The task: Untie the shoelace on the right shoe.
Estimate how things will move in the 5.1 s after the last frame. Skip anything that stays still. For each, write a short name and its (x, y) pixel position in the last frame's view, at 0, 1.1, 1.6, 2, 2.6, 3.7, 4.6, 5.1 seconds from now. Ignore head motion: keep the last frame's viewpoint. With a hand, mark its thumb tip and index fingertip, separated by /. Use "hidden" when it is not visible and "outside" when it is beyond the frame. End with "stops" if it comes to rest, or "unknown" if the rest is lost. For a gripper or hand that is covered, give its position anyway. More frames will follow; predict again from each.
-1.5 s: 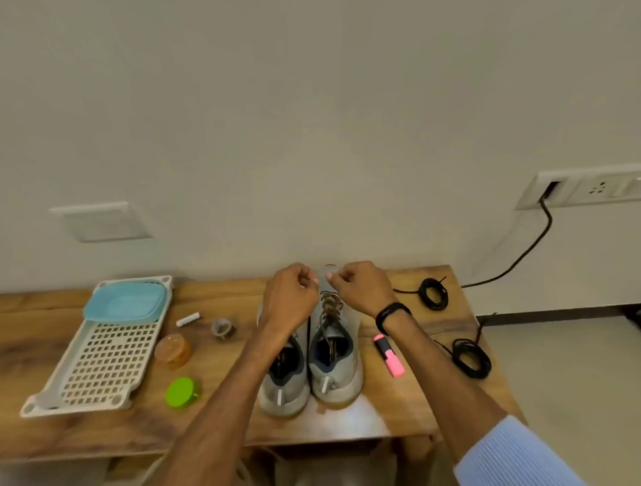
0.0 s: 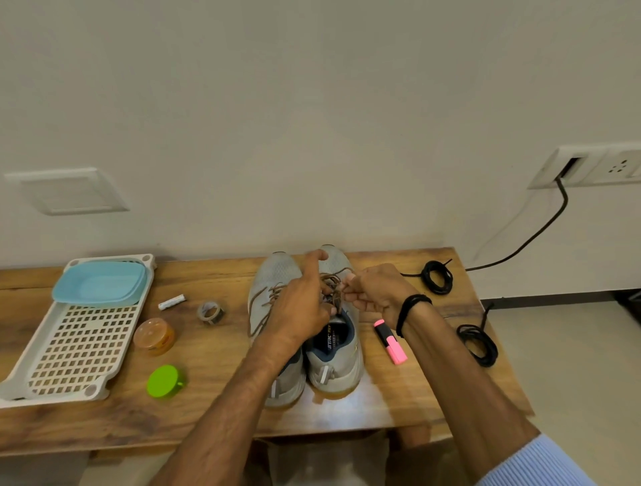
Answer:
grey sneaker: (275, 326) (275, 326) (275, 326) (275, 326) (280, 332) (253, 323) stops
left hand: (331, 309)/(330, 263) (331, 296)/(324, 262) (322, 290)/(326, 267) (307, 259)/(288, 244) (318, 299)/(288, 269) (330, 319)/(330, 282) (338, 303)/(342, 285) (319, 287)/(315, 274)
right hand: (347, 274)/(340, 284) (332, 282)/(343, 303) (339, 291)/(342, 298) (341, 285)/(344, 296) (371, 280)/(374, 269) (330, 306)/(348, 289) (351, 308)/(363, 292) (367, 308)/(376, 295)

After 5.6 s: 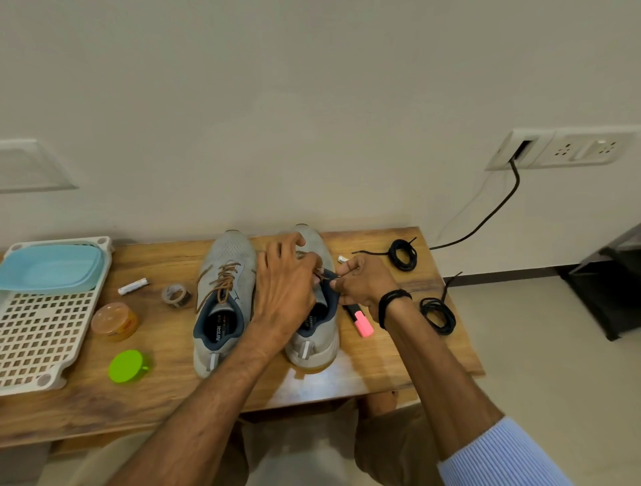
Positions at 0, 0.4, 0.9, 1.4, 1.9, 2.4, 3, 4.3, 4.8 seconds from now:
grey sneaker: (316, 298) (310, 297) (309, 299) (309, 300) (307, 298) stops
brown shoelace: (317, 271) (306, 262) (306, 264) (293, 264) (303, 265) (294, 272) (292, 271) (307, 262) (304, 261)
left hand: (308, 281)/(312, 270) (254, 237)/(248, 240) (310, 285)/(291, 265) (293, 287)/(275, 254) (286, 283)/(267, 260) (283, 277)/(282, 277) (273, 278)/(280, 286) (289, 254)/(292, 262) (248, 242)/(226, 227)
right hand: (331, 285)/(339, 273) (334, 287)/(339, 277) (325, 282)/(323, 267) (297, 262)/(299, 274) (353, 207)/(355, 257) (295, 273)/(295, 268) (297, 274)/(292, 266) (316, 279)/(327, 282) (313, 276)/(319, 266)

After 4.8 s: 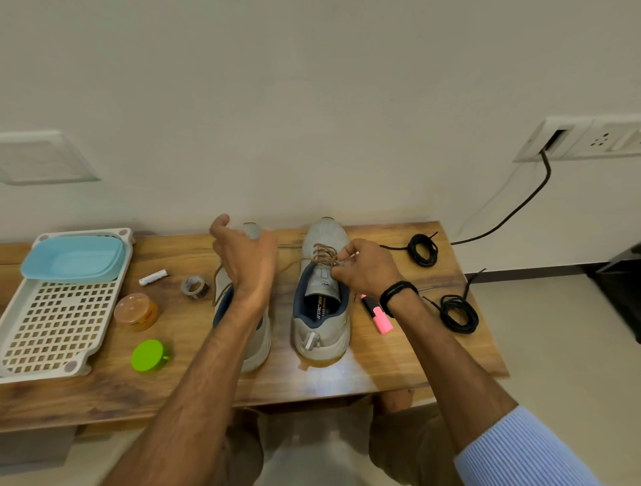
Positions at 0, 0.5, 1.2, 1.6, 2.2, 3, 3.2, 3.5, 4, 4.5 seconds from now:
grey sneaker: (322, 292) (322, 293) (328, 297) (329, 297) (319, 298) (316, 302) (316, 304) (324, 308) (323, 308) (325, 303)
brown shoelace: (322, 256) (324, 256) (322, 263) (314, 266) (318, 263) (313, 268) (313, 272) (329, 270) (321, 272) (327, 265)
left hand: (266, 235)/(245, 219) (310, 249)/(313, 242) (328, 282)/(327, 280) (317, 286)/(297, 266) (303, 282)/(291, 286) (299, 279)/(293, 278) (303, 278)/(294, 275) (297, 289)/(297, 286) (301, 287)/(298, 282) (302, 286)/(300, 283)
right hand: (332, 271)/(338, 260) (333, 244)/(330, 245) (323, 259)/(313, 257) (322, 267)/(315, 266) (327, 259)/(325, 256) (311, 256)/(305, 247) (305, 270)/(308, 273) (339, 224)/(340, 228) (316, 248)/(322, 254) (333, 217)/(338, 219)

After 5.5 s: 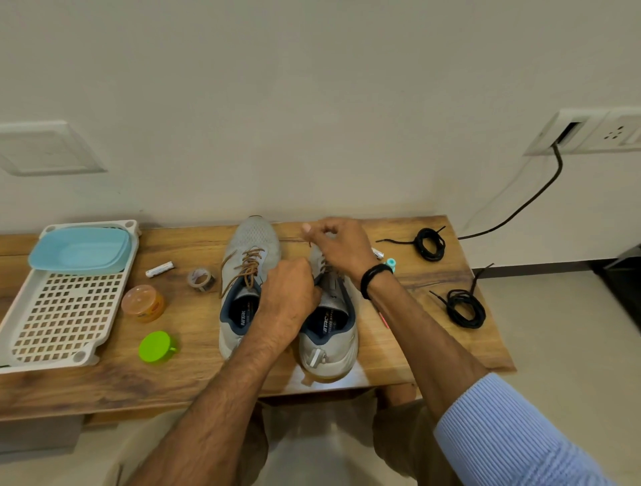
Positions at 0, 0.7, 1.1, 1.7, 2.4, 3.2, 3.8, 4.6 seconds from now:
brown shoelace: (325, 265) (329, 262) (324, 260) (329, 266) (330, 266) (333, 268) (339, 266) (326, 262)
left hand: (313, 286)/(304, 280) (321, 283)/(311, 283) (323, 282)/(317, 281) (320, 279)/(313, 284) (313, 285)/(309, 285) (316, 285)/(311, 284) (321, 283)/(313, 282) (306, 279)/(302, 275)
right hand: (301, 229)/(305, 245) (333, 252)/(341, 261) (327, 263)/(305, 251) (335, 269)/(350, 277) (335, 271)/(350, 282) (342, 251)/(343, 264) (352, 235)/(347, 240) (360, 221)/(346, 225)

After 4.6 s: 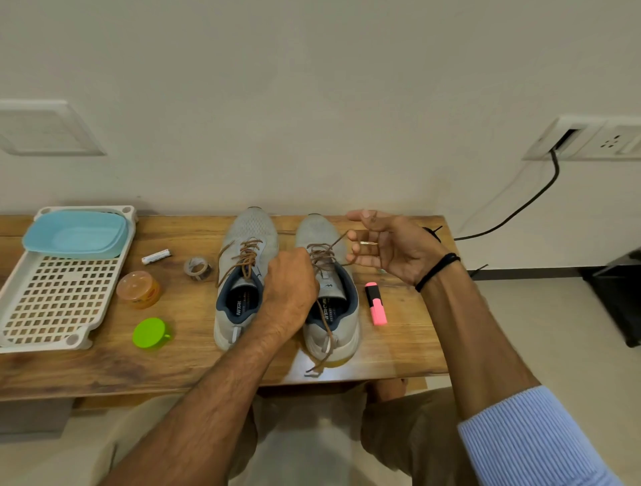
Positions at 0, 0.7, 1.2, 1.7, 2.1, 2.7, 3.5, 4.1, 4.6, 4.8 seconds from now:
left hand: (303, 272)/(300, 268) (307, 274)/(302, 271) (308, 274)/(301, 268) (306, 274)/(300, 269) (311, 276)/(300, 269) (312, 273)/(300, 265) (312, 279)/(301, 279) stops
right hand: (360, 216)/(346, 220) (363, 228)/(361, 218) (342, 270)/(354, 275) (389, 235)/(395, 236) (338, 254)/(339, 251) (323, 251)/(330, 259) (344, 236)/(343, 234) (335, 245)/(335, 252) (320, 257)/(317, 254) (359, 226)/(358, 226)

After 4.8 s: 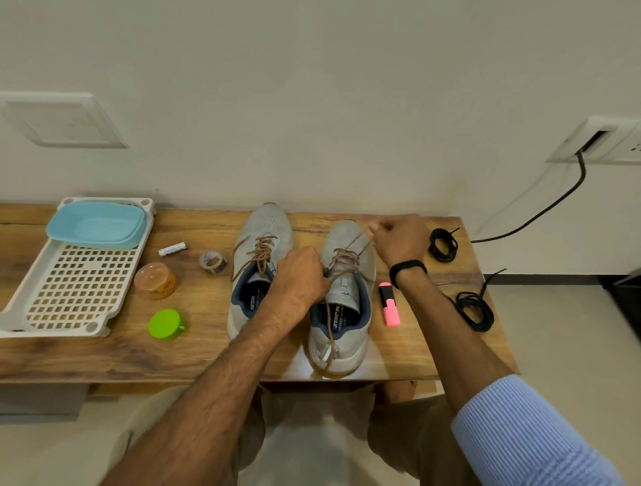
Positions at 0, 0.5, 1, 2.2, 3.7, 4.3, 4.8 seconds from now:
left hand: (323, 277)/(319, 277) (326, 275)/(322, 273) (328, 276)/(324, 279) (329, 274)/(323, 274) (334, 280)/(331, 282) (326, 273)/(323, 266) (319, 270)/(316, 265)
right hand: (375, 225)/(373, 225) (329, 258)/(327, 254) (405, 210)/(405, 213) (336, 252)/(333, 242) (362, 246)/(372, 255) (352, 248)/(357, 260) (357, 230)/(355, 238)

